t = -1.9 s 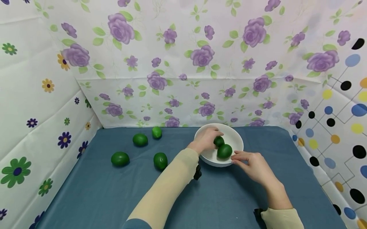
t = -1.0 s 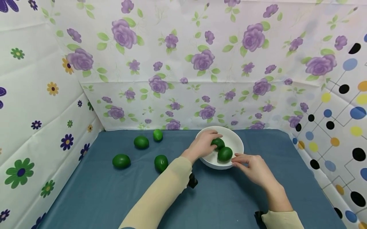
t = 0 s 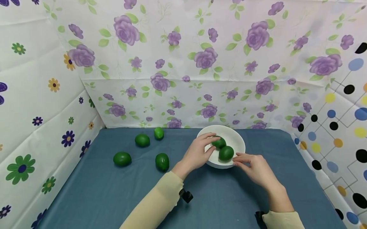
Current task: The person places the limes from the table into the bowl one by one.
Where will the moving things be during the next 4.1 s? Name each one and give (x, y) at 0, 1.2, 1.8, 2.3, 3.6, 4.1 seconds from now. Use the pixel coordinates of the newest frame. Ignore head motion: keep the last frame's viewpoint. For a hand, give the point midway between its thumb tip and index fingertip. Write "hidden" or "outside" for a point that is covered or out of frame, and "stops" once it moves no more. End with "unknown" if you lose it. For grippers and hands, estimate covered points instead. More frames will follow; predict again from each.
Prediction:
left hand: (215, 142) (200, 152) (185, 153) (175, 153) (167, 159) (166, 159)

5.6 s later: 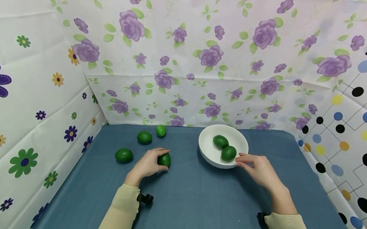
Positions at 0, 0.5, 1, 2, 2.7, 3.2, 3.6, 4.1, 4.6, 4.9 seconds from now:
dark green lime: (164, 160) (164, 160) (164, 160) (166, 156) (169, 155) (171, 154) (171, 154) (173, 153) (175, 153) (179, 151)

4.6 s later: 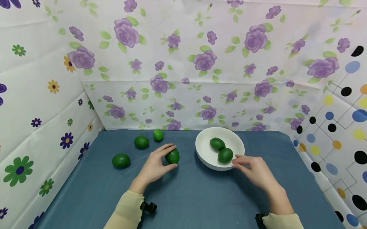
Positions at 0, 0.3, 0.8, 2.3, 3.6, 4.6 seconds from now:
dark green lime: (172, 156) (176, 154) (189, 152) (207, 153) (211, 156) (213, 157)
left hand: (176, 154) (179, 152) (191, 150) (209, 150) (213, 158) (215, 155)

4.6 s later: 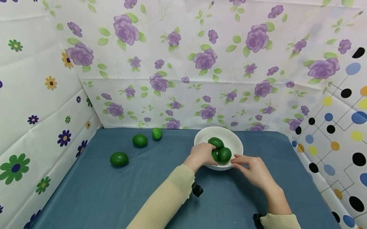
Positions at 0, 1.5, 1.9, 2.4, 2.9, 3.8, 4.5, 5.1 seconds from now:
left hand: (214, 155) (203, 143) (193, 149) (181, 157) (170, 159) (155, 161) (141, 160) (131, 159)

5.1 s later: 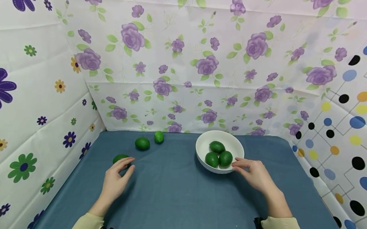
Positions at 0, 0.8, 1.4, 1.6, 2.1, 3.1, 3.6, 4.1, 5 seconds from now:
left hand: (134, 161) (123, 159) (119, 156) (120, 154) (123, 147) (124, 149) (128, 153) (128, 154) (127, 157)

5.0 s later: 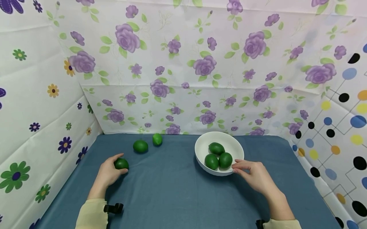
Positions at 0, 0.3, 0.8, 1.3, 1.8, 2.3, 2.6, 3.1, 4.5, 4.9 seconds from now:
dark green lime: (120, 165) (121, 165) (120, 164) (120, 164) (120, 164) (120, 163) (120, 163) (122, 162) (125, 160) (129, 160)

